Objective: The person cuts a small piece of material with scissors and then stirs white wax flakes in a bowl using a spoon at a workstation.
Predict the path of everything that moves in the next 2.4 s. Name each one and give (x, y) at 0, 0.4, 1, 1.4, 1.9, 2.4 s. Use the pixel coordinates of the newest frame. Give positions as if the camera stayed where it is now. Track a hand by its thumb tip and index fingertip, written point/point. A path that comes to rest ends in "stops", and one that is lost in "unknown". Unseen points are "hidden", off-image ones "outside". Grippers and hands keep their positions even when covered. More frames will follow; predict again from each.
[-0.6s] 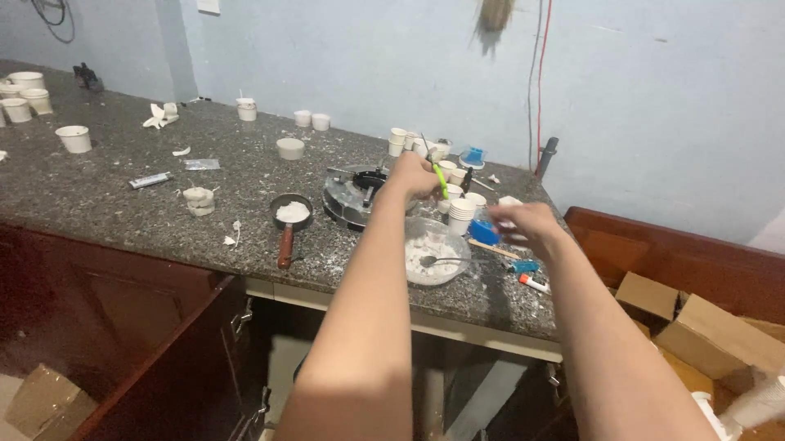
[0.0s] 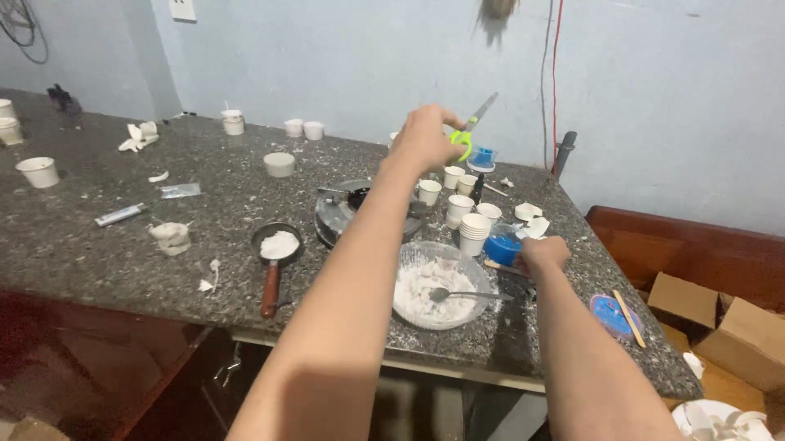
green-handled scissors: (469, 130) (472, 179) (487, 241) (483, 244) stops
left hand: (461, 156)/(465, 131) (470, 182)/(474, 168) (475, 236)/(486, 234) (465, 238)/(467, 239) (464, 240)/(465, 243) (465, 247)/(466, 242)
right hand: (523, 247)/(529, 252) (521, 245)/(532, 253) (528, 236)/(530, 242) (524, 235)/(527, 238) stops

